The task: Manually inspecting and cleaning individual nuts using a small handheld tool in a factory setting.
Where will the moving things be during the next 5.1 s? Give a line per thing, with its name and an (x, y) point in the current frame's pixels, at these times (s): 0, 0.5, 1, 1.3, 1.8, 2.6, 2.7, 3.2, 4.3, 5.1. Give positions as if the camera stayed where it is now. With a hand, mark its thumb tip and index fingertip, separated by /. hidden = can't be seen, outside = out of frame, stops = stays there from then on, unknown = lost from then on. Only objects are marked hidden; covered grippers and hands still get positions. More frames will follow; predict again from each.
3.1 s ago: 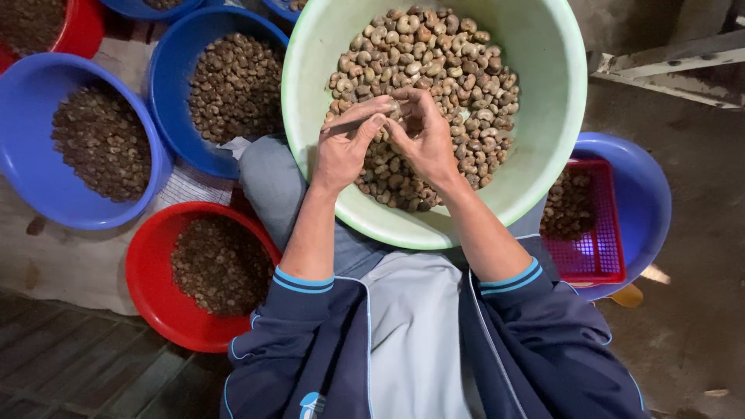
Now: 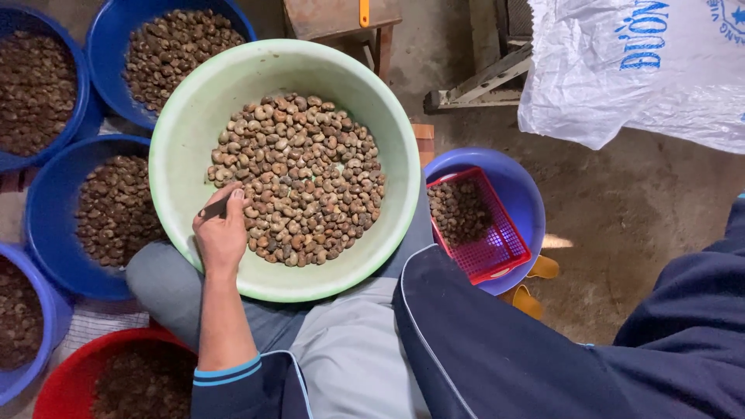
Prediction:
small dark knife: (216, 208) (216, 207) (210, 205) (217, 203) (227, 207) (236, 206) (236, 206) (240, 204) (257, 200) (219, 205)
brown cashew nut: hidden hidden hidden hidden (271, 185) (271, 185) (272, 184) (274, 186) (293, 187) hidden
left hand: (234, 195)/(239, 187) (234, 195)/(235, 185) (228, 187)/(233, 180) (233, 190)/(237, 181) (258, 189)/(265, 182) (261, 189)/(266, 179) (262, 189)/(267, 178) (267, 190)/(266, 182) (279, 183)/(277, 171) (245, 189)/(249, 180)

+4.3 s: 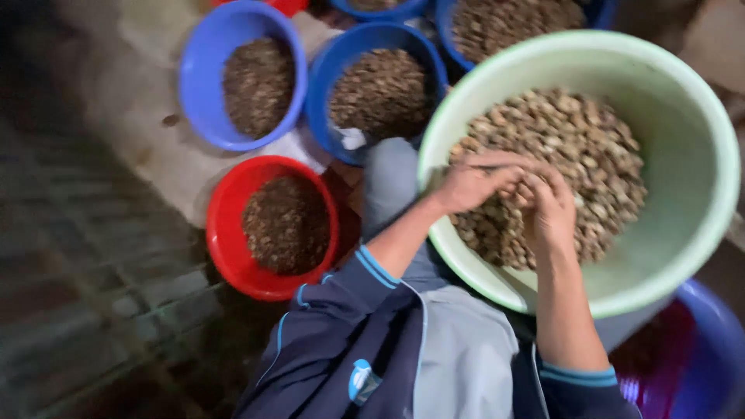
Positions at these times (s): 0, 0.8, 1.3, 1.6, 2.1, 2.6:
small dark knife: (487, 170) (461, 150) (465, 159) (462, 164) (458, 163) (456, 162)
left hand: (519, 172)/(528, 162) (492, 155)/(500, 150) (492, 159)/(497, 153) (495, 168)/(503, 165) stops
right hand: (532, 177)/(534, 167) (700, 332)/(720, 329) (499, 194)/(494, 185) (495, 188)/(503, 178) (502, 178)/(503, 163) (499, 184)/(506, 162)

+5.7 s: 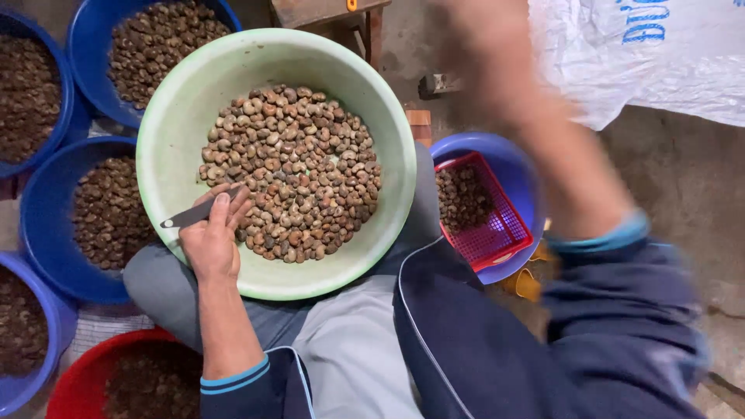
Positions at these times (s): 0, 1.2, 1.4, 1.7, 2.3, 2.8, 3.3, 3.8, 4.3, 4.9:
small dark knife: (198, 213) (225, 210) stops
left hand: (223, 200)/(224, 187) (247, 193)/(254, 183) stops
right hand: (451, 7)/(441, 32) (268, 201)/(266, 188) (267, 203)/(265, 187) (270, 192)/(267, 179) (265, 194)/(260, 178) (265, 196)/(262, 183) (266, 199)/(263, 182) (265, 197)/(261, 179) (267, 198)/(262, 179) (270, 196)/(266, 181)

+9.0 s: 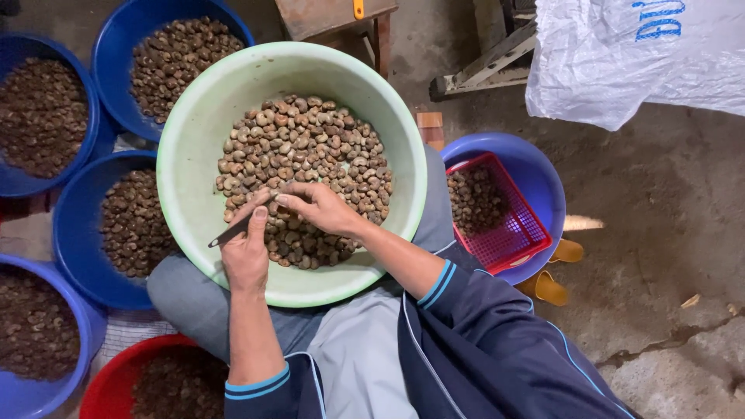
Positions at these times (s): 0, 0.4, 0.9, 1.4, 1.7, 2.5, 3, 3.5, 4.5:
right hand: (283, 200)/(278, 200) (284, 199)/(274, 193) (283, 199)/(272, 185) (281, 205)/(276, 185) (283, 203)/(278, 184) (277, 208)/(274, 185) stops

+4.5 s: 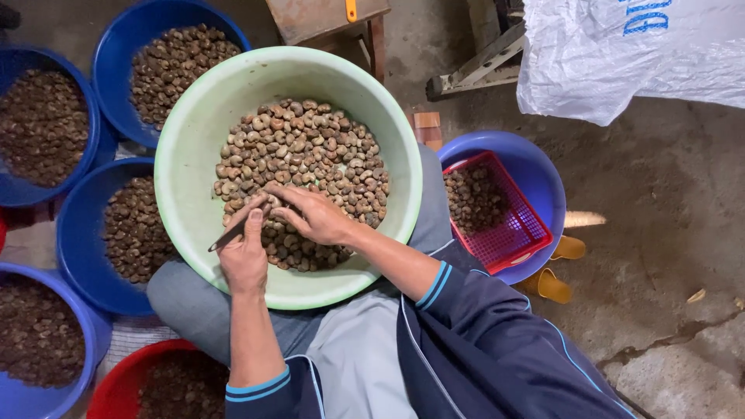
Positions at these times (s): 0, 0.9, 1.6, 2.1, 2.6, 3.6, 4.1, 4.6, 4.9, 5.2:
small dark knife: (234, 233) (236, 232) (236, 231) (236, 231) (230, 231) (207, 221) (214, 218) (220, 219) (217, 220) (227, 221)
pale patchy cashew nut: (274, 203) (276, 202) (275, 203) (276, 202) (294, 187) hidden hidden hidden hidden hidden
left hand: (254, 212)/(258, 199) (259, 211)/(265, 199) (261, 211)/(263, 202) (265, 212)/(270, 202) (253, 211)/(257, 201) (229, 206)/(232, 195) (231, 197)/(234, 192) (237, 199)/(238, 195) (239, 201)/(243, 194) (248, 200)/(253, 191)
right hand: (277, 213)/(267, 189) (280, 211)/(269, 189) (279, 208)/(269, 188) (278, 207)/(271, 189) (297, 194)/(289, 174) (470, 155)/(475, 138) (281, 223)/(274, 219) (285, 211)/(282, 209) (279, 213)/(279, 205) (267, 204)/(269, 194)

